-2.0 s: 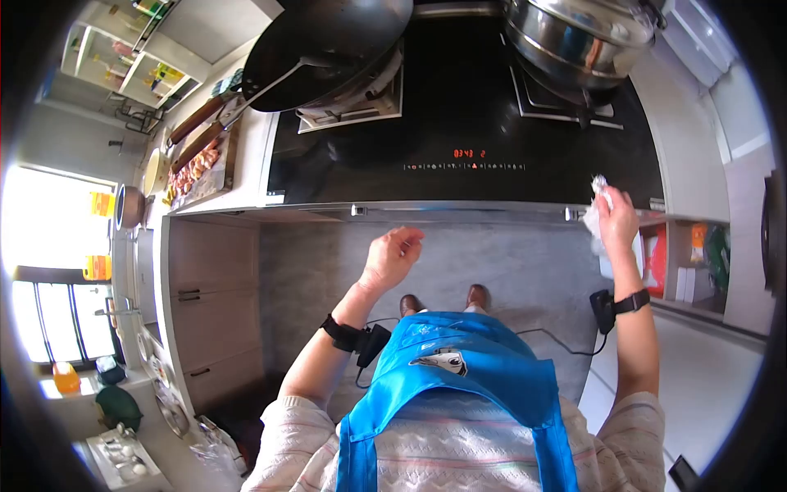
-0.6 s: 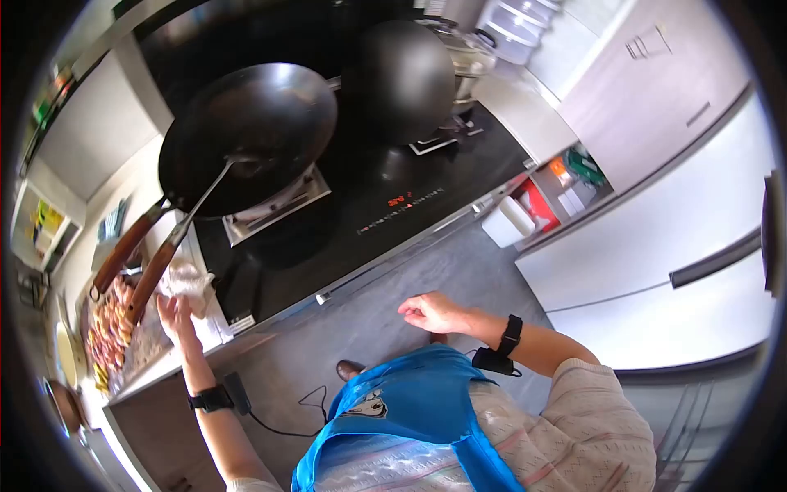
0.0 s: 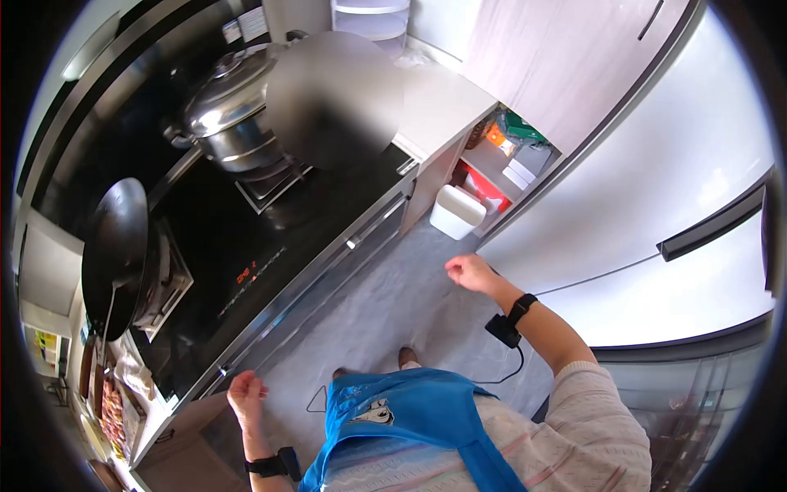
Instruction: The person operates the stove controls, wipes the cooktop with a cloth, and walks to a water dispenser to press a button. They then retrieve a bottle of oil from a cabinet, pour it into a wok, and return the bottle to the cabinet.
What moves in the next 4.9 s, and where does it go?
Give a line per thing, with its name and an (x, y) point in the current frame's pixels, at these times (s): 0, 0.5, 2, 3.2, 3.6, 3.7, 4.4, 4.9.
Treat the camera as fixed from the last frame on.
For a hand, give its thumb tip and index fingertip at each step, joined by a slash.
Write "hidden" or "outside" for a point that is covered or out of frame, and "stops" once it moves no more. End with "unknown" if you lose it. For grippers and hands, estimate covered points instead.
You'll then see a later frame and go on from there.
left hand: (254, 379)/(252, 374) (356, 309)/(356, 305) (417, 329)/(414, 328) unknown
right hand: (449, 273)/(446, 269) (498, 165)/(497, 153) (513, 141)/(513, 148) unknown

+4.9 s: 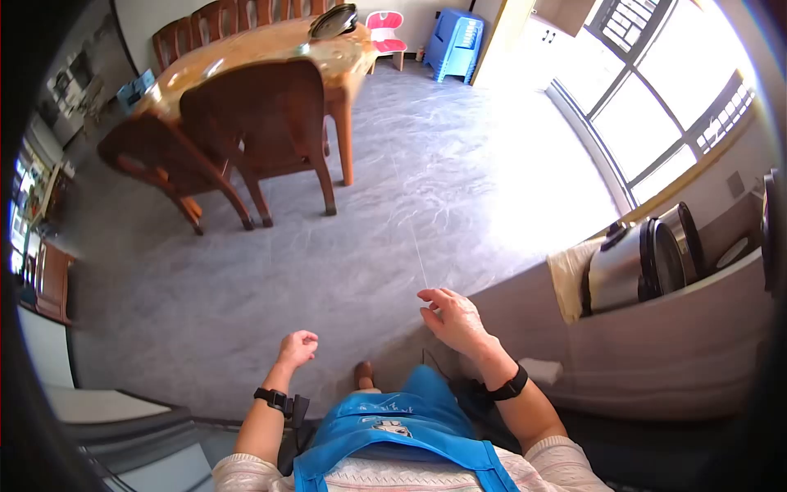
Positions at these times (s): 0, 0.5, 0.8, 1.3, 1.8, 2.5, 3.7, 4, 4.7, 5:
left hand: (316, 344)/(317, 340) (360, 174)/(360, 175) (381, 115)/(380, 118) (421, 56)/(421, 59) (402, 38)/(402, 39) (425, 17)/(424, 18) (432, 9)/(432, 12) (432, 16)/(433, 18) (477, 37)/(478, 40) (499, 58)/(498, 61)
right hand: (426, 311)/(422, 297) (457, 102)/(454, 100) (456, 47)/(454, 45) (516, 29)/(517, 28) outside outside outside outside (496, 18)/(503, 19) (500, 36)/(506, 37)

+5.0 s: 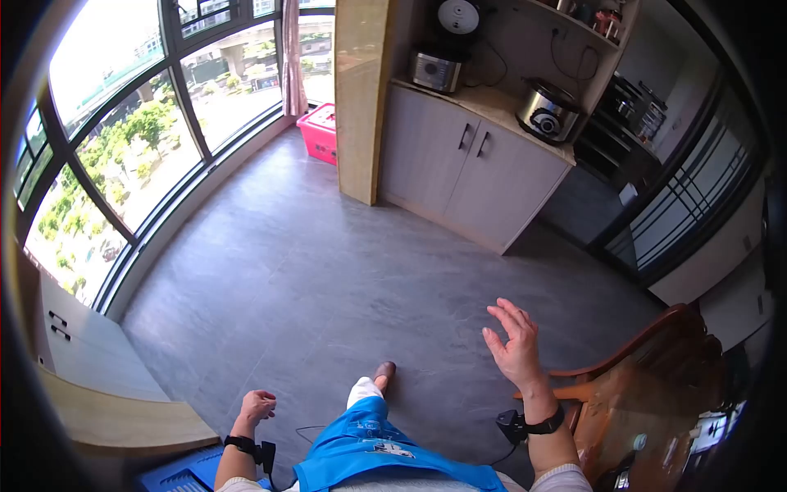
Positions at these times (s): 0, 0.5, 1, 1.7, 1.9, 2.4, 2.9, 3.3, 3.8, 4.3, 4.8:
metal spatula with wooden handle: hidden hidden hidden hidden hidden (585, 84) (585, 84) (585, 84) (587, 88) (598, 91) (612, 94)
left hand: (274, 401)/(274, 399) (466, 238)/(465, 239) (553, 209)/(551, 211) (604, 180)/(602, 182) (596, 166)/(594, 168) (596, 142)/(595, 144) (591, 117)/(590, 118) (589, 88)/(589, 85) (592, 83)/(590, 82) (605, 86)/(603, 83) (580, 73)/(579, 71)
right hand: (486, 334)/(492, 313) (609, 258)/(613, 249) (628, 195)/(630, 188) (645, 174)/(645, 171) (633, 153)/(632, 151) (632, 136)/(632, 136) (627, 124)/(627, 125) (625, 124)/(625, 125) (623, 123)/(623, 124) (605, 89)/(604, 85) (614, 84)/(614, 85)

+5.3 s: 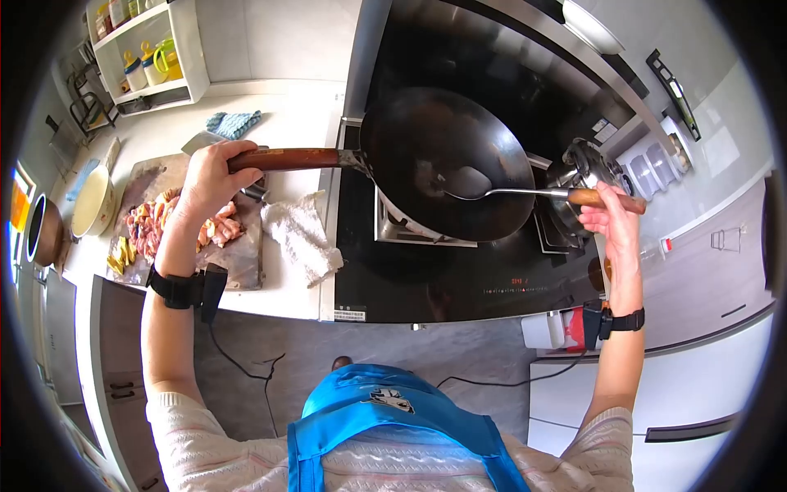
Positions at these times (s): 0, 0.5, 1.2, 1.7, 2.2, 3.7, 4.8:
white cloth: (301, 239) (301, 239) (301, 239) (301, 239) (298, 231) (289, 233) (291, 255)
metal spatula with wooden handle: (542, 192) (529, 199) (544, 207) (535, 202) (543, 194) (520, 162) (344, 235)
left hand: (254, 174)/(252, 148) (256, 164)/(255, 138) (241, 166)/(239, 131) (228, 173)/(224, 144) (318, 276)/(329, 256) (287, 269)/(297, 263) (291, 291)/(302, 278)
right hand: (595, 183)/(590, 187) (590, 193)/(585, 199) (599, 203)/(594, 207) (590, 206)/(585, 209) (586, 222)/(590, 211) (570, 173)/(569, 173) (376, 303)/(361, 289)

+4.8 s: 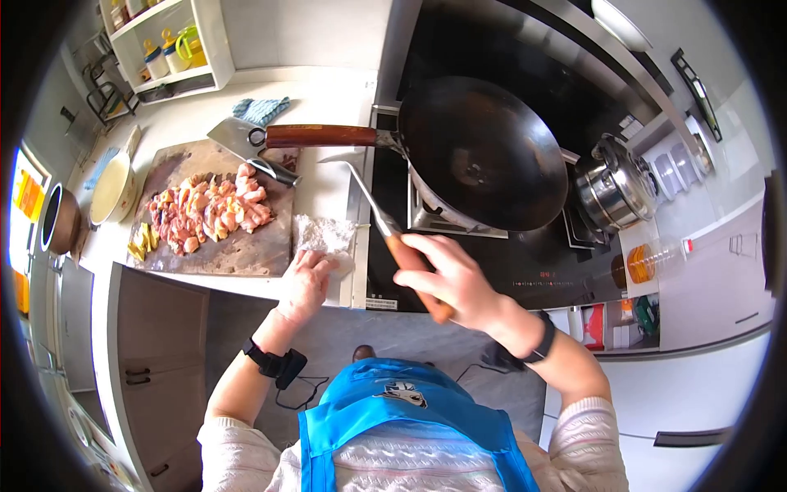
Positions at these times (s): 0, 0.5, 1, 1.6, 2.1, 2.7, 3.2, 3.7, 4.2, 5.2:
clear plastic oil bottle: (653, 260) (653, 260) (653, 260) (653, 260) (653, 260) (653, 260) (667, 259) (605, 304) (421, 331) (384, 275)
red bottle cap: (689, 245) (689, 245) (689, 245) (689, 243) (690, 242) (685, 264) (714, 240) (716, 300) (509, 414) (481, 281)
metal spatula with wooden handle: (382, 221) (351, 220) (367, 233) stops
left hand: (323, 278)/(335, 264) (320, 275)/(332, 256) (370, 310)/(368, 293) (613, 302)/(620, 297) (629, 304)/(635, 299) (617, 326)/(622, 319) (582, 350)/(583, 342) (544, 369)/(531, 343) (427, 425)/(408, 393) (402, 362)/(355, 341)
right hand: (417, 290)/(403, 276) (382, 281)/(375, 276) (692, 253)/(688, 260) (688, 239)/(691, 246) (690, 248)/(691, 240) (687, 271)/(685, 263) (720, 241)/(710, 232) (731, 307)/(710, 286) (530, 436)/(539, 410) (527, 309)/(517, 254)

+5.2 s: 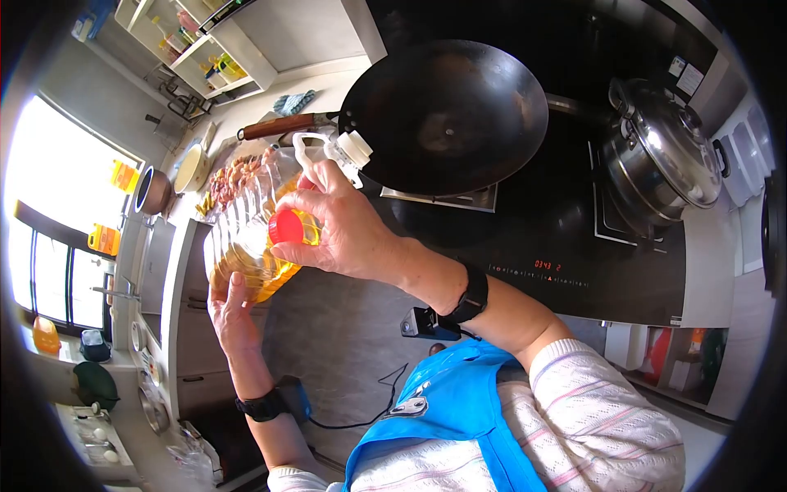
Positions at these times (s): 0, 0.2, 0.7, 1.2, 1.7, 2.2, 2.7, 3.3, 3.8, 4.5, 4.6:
clear plastic oil bottle: (271, 221) (267, 215) (263, 208) (264, 202) (268, 189) (272, 190) (287, 198) (383, 305) (676, 357) (738, 301) (736, 297)
red bottle cap: (287, 229) (289, 218) (289, 203) (289, 189) (290, 171) (289, 169) (251, 206) (306, 382) hidden hidden hidden
left hand: (237, 274)/(230, 257) (233, 266)/(225, 250) (228, 252)/(219, 237) (223, 241)/(215, 228) (220, 228)/(212, 217) (231, 231)/(229, 220) (244, 265)/(253, 244) (332, 349)/(349, 323) (556, 408)/(565, 382) (612, 396)/(614, 377) (609, 396)/(609, 378)
right hand: (278, 254)/(284, 205) (281, 244)/(288, 196) (280, 229)/(289, 182) (277, 217)/(290, 171) (279, 197)/(294, 152) (279, 197)/(289, 148) (248, 234)/(249, 181) (317, 411)/(297, 353) unknown

